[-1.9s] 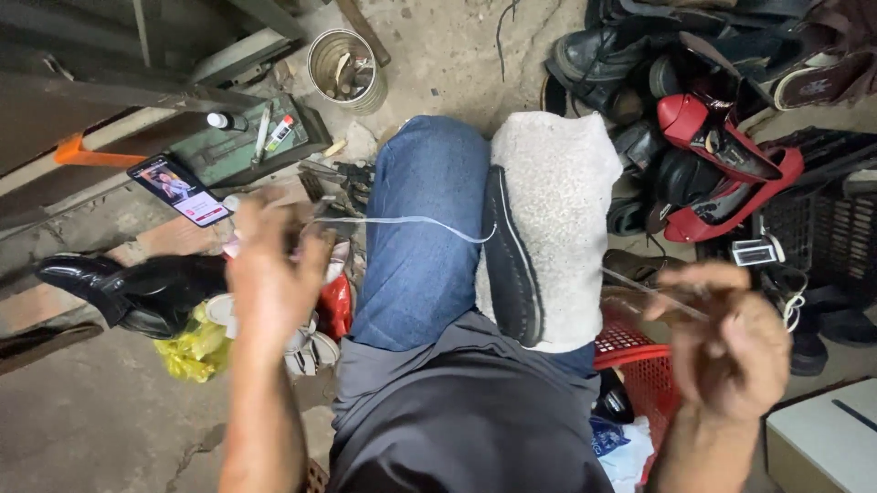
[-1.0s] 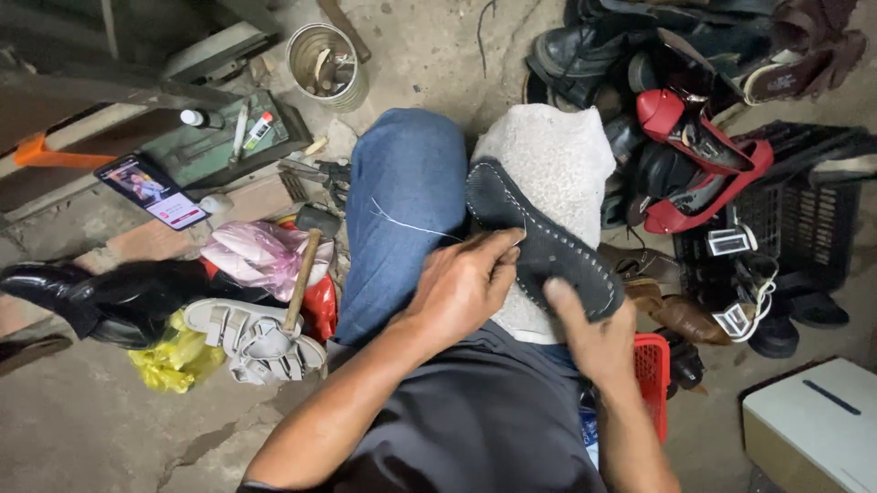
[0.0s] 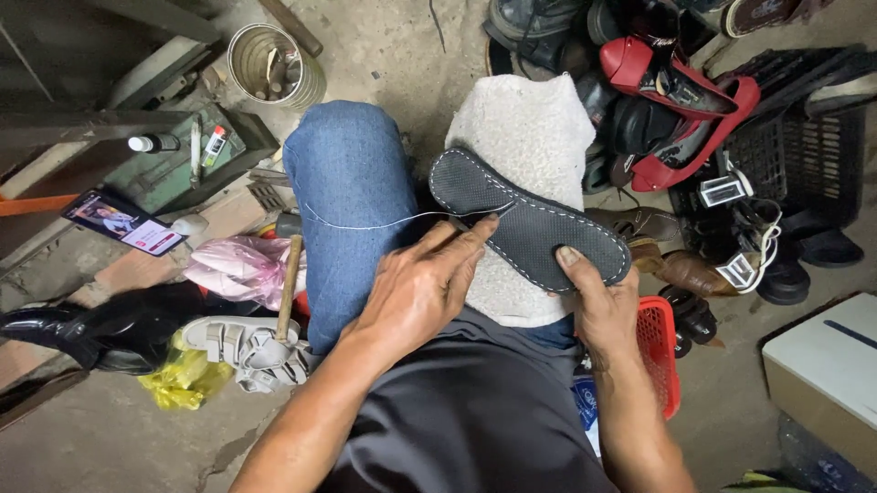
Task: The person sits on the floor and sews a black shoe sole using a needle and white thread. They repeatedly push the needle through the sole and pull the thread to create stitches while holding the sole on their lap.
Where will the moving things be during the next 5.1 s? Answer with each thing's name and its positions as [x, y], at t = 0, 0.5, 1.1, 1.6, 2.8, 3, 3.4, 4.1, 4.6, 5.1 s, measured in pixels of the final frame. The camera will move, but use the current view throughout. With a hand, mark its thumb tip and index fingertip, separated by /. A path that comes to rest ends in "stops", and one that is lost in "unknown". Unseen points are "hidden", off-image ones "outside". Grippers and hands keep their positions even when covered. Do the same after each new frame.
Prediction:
black shoe sole: [529, 222] [493, 235] [444, 243] [444, 243] [444, 243] [444, 243] [461, 241] [476, 238] [419, 259] [419, 259]
wooden-handled sewing awl: [486, 220] [446, 224] [408, 224] [413, 222] [346, 266] [356, 259] [414, 281] [444, 228] [335, 271] [321, 275]
white thread: [384, 225] [384, 225] [471, 219] [458, 227] [391, 221] [391, 221] [377, 224] [473, 216] [404, 233] [407, 224]
left hand: [472, 252]/[498, 226] [427, 240]/[465, 229] [395, 245]/[405, 221] [419, 224]/[415, 235] [380, 259]/[358, 287] [385, 250]/[371, 257] [442, 277]/[428, 286] [454, 230]/[454, 220] [342, 288]/[356, 290] [345, 268]/[335, 232]
right hand: [567, 247]/[561, 260] [494, 286]/[515, 238] [563, 210]/[586, 187] [486, 254]/[477, 243] [555, 308]/[567, 317] [496, 337]/[501, 284] [479, 289]/[485, 223] [506, 268]/[528, 288] [495, 348]/[493, 280] [492, 248]/[501, 197]

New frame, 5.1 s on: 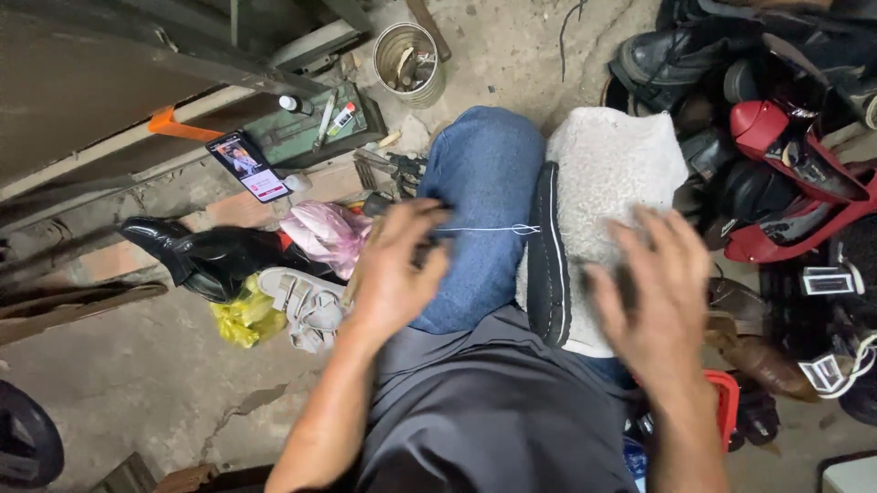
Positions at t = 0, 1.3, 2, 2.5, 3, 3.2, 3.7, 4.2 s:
black shoe sole: [547, 255] [579, 254] [632, 252] [636, 254] [634, 257] [624, 256] [543, 248] [541, 248]
wooden-handled sewing awl: [422, 249] [537, 277] [587, 243] [599, 250] [587, 249] [583, 246] [519, 232] [525, 237]
left hand: [445, 249]/[445, 215] [540, 278]/[560, 247] [567, 276]/[582, 253] [580, 273]/[607, 254] [547, 269]/[594, 249] [542, 261]/[586, 248] [501, 247]/[520, 222] [510, 247]/[524, 231]
right hand: [586, 268]/[612, 222] [570, 346]/[594, 325] [653, 295]/[645, 304] [647, 296]/[637, 308] [617, 307]/[631, 277] [597, 306]/[635, 270] [526, 359]/[573, 258] [575, 270]/[574, 239]

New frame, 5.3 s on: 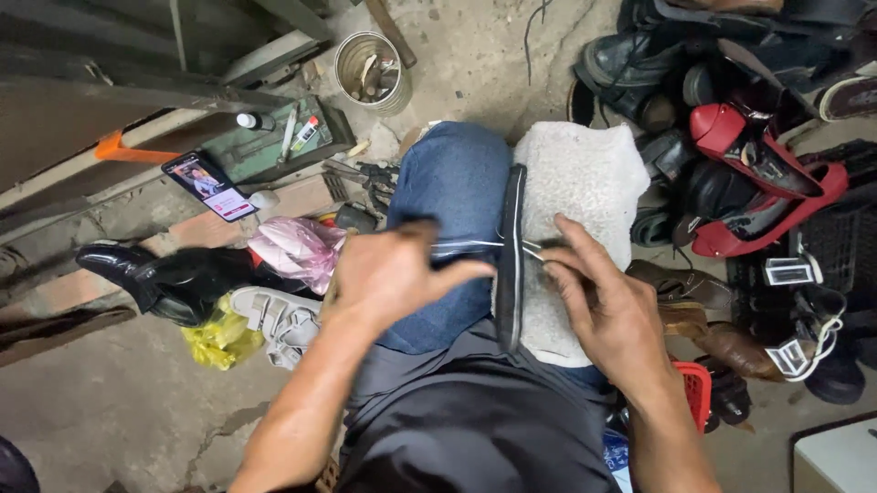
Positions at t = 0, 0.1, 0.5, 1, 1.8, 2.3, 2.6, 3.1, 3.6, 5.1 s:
black shoe sole: [511, 257] [511, 257] [511, 257] [518, 258] [504, 273] [504, 273] [504, 273] [504, 273] [504, 273] [612, 248]
wooden-handled sewing awl: [428, 253] [389, 245] [435, 250] [451, 246] [475, 252] [490, 247] [408, 264] [457, 259] [499, 275] [552, 254]
white thread: [477, 244] [467, 241] [491, 238] [490, 222] [505, 240] [502, 226] [488, 236] [488, 227] [451, 233] [510, 255]
left hand: [484, 273]/[433, 254] [443, 267]/[389, 256] [464, 258]/[429, 272] [474, 253]/[460, 237] [476, 251]/[465, 259] [489, 252]/[492, 237] [415, 285]/[419, 285] [472, 264]/[478, 216] [502, 277]/[523, 254] [537, 280]/[565, 261]
right hand: [554, 272]/[552, 219] [547, 277]/[549, 226] [565, 293]/[562, 295] [493, 355]/[537, 248] [587, 349]/[605, 333] [593, 290]/[610, 259] [538, 280]/[539, 273] [574, 257]/[583, 253] [662, 269]/[637, 305] [625, 284]/[604, 282]

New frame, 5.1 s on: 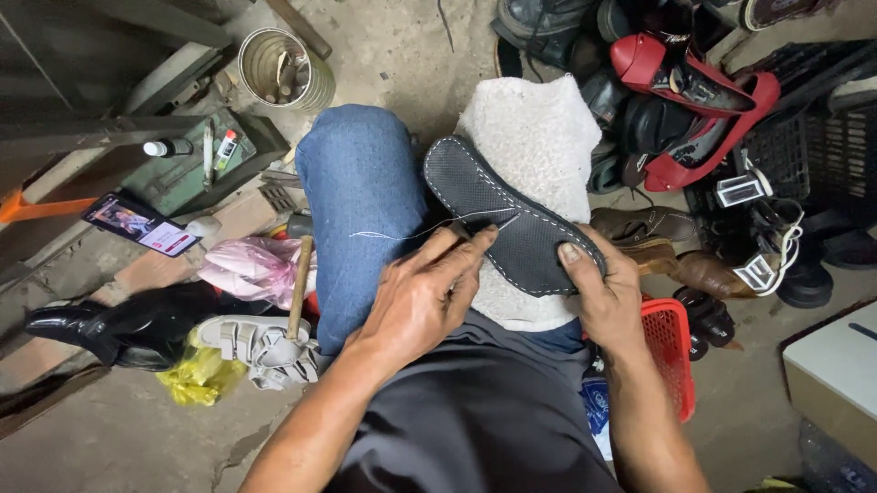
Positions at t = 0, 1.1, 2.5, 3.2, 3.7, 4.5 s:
black shoe sole: [513, 222] [434, 241] [506, 222] [517, 251] [490, 313] [447, 295]
wooden-handled sewing awl: [491, 230] [415, 243] [475, 269] [475, 269] [475, 269] [431, 264]
left hand: [472, 263]/[495, 238] [416, 255]/[418, 219] [368, 241]/[364, 244] [317, 234]/[315, 235] [242, 265]/[247, 240] [410, 300]/[433, 272]
right hand: [565, 245]/[547, 246] [482, 291]/[492, 238] [582, 255]/[570, 245] [589, 277]/[572, 256] [549, 340]/[554, 286] [461, 326]/[483, 275]

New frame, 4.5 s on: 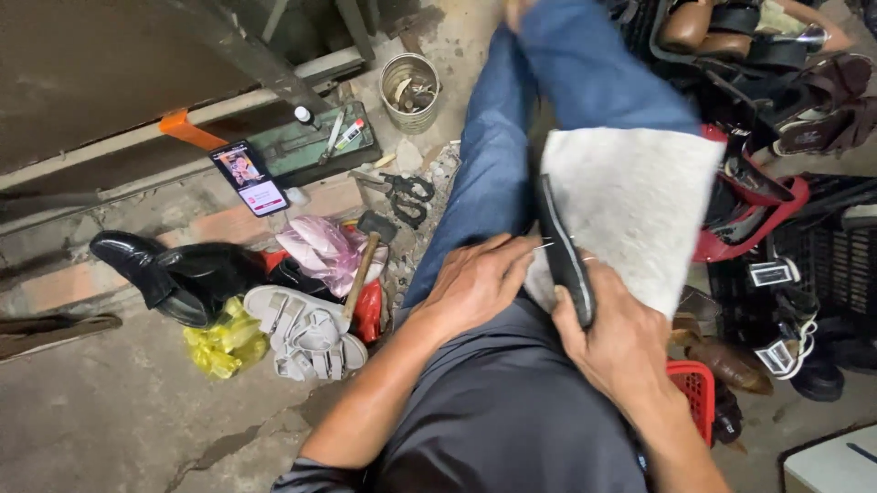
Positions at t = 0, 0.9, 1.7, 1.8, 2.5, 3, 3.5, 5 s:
black shoe sole: [566, 252] [571, 212] [571, 212] [571, 212] [553, 226] [542, 228] [543, 223] [563, 212]
wooden-handled sewing awl: [528, 248] [518, 235] [507, 222] [507, 227] [507, 229] [455, 239] [480, 227] [458, 241]
white thread: [586, 255] [581, 236] [575, 211] [560, 216] [563, 224] [522, 220] [519, 207] [529, 211]
left hand: [523, 259]/[541, 245] [527, 225]/[526, 238] [519, 225]/[522, 225] [520, 225]/[525, 227] [531, 235]/[517, 231] [480, 244]/[450, 257] [499, 227]/[497, 205] [485, 243]/[489, 239]
right hand: [558, 294]/[580, 257] [628, 252]/[605, 251] [577, 238]/[567, 228] [560, 243]/[546, 223] [565, 251]/[552, 210] [574, 241]/[559, 238] [528, 263]/[548, 210] [617, 245]/[615, 248]

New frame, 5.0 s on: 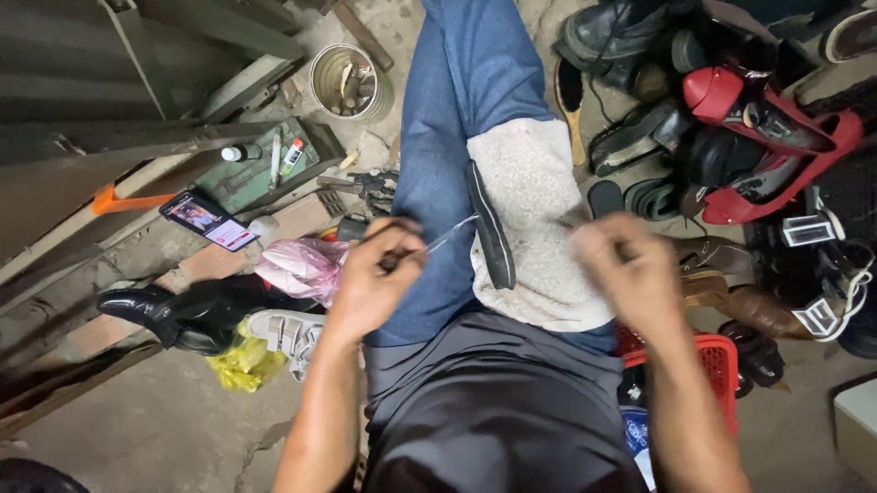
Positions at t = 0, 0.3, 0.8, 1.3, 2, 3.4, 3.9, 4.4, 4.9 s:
black shoe sole: [491, 226] [491, 226] [491, 226] [511, 235] [546, 226] [535, 238] [499, 249] [490, 252] [490, 252]
wooden-handled sewing awl: [397, 257] [375, 254] [457, 248] [487, 256] [515, 246] [528, 250] [469, 254] [467, 252] [460, 251]
white thread: [455, 229] [441, 226] [413, 223] [459, 230] [459, 230] [459, 230] [459, 230] [459, 230] [510, 264]
left hand: [422, 261]/[424, 257] [393, 253]/[393, 225] [475, 243]/[488, 230] [489, 256]/[500, 237] [499, 277]/[518, 250] [502, 276]/[531, 256] [439, 276]/[467, 259] [458, 273]/[469, 249] [446, 273]/[459, 248]
right hand: [579, 239]/[583, 237] [534, 231]/[535, 203] [585, 210]/[562, 237] [516, 275]/[546, 278] [580, 261]/[579, 271] [569, 282]/[572, 286] [495, 285]/[515, 258] [560, 274]/[562, 245] [522, 283]/[520, 274]

